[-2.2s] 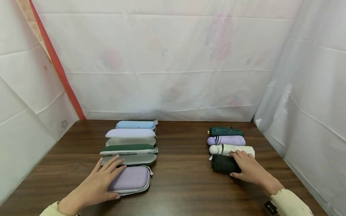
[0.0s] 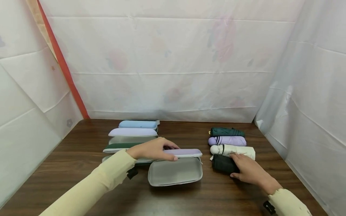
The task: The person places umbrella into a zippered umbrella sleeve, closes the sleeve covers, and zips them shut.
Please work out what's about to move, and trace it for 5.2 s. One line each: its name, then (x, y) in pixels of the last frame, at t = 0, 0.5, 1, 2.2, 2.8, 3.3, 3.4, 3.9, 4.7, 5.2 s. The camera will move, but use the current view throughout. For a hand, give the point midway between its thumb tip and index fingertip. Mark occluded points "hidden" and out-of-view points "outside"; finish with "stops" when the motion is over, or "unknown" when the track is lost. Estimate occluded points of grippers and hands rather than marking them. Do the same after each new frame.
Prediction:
purple zippered umbrella case: (175, 167) (180, 167) (180, 168) (181, 167) (183, 169) (183, 169) (184, 170) (184, 170) (184, 175) (185, 177)
black folded umbrella: (231, 164) (231, 164) (230, 166) (204, 176) (184, 176) (182, 177) (183, 178) (182, 181) (182, 181) hidden
left hand: (174, 155) (179, 156) (179, 158) (181, 157) (183, 158) (183, 159) (183, 159) (184, 161) (184, 175) (182, 177)
right hand: (226, 166) (224, 165) (223, 166) (198, 176) (177, 175) (175, 176) (175, 176) (194, 165) (186, 172) (184, 180)

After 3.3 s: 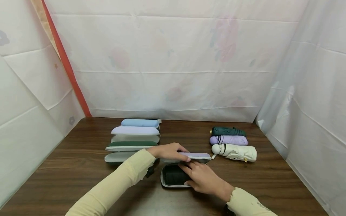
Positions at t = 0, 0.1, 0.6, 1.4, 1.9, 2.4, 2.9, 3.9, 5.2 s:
purple zippered umbrella case: (185, 168) (186, 168) (186, 169) (186, 174) (187, 176) (186, 175) (186, 175) (187, 175) (190, 172)
left hand: (186, 158) (186, 158) (186, 160) (186, 173) (185, 175) (169, 165) (167, 164) (163, 162) (159, 170)
right hand: (177, 175) (177, 175) (197, 163) (188, 171) (186, 178) (186, 179) (186, 178) (187, 177) (188, 175)

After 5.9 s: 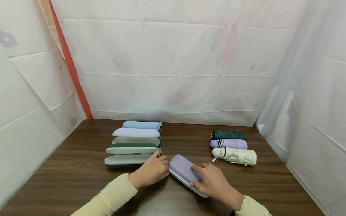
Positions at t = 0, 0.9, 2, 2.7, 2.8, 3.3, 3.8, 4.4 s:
right hand: (186, 177) (184, 176) (181, 176) (179, 176) (179, 176) (179, 176) (180, 167) (181, 174)

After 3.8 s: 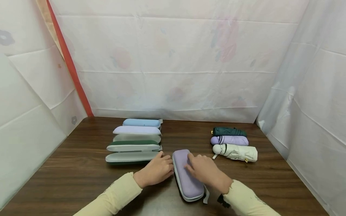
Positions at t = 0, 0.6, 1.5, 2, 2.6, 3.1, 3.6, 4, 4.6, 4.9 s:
left hand: (167, 172) (168, 173) (166, 174) (166, 174) (164, 174) (163, 174) (160, 173) (158, 174) stops
right hand: (181, 164) (182, 171) (181, 171) (180, 170) (180, 172) stops

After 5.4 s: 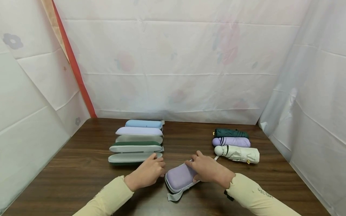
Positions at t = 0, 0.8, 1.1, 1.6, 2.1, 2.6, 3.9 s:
left hand: (157, 176) (155, 177) (155, 178) (156, 179) (159, 181) (164, 183) (168, 169)
right hand: (185, 173) (186, 173) (186, 173) (186, 173) (185, 172) (185, 173) (200, 171)

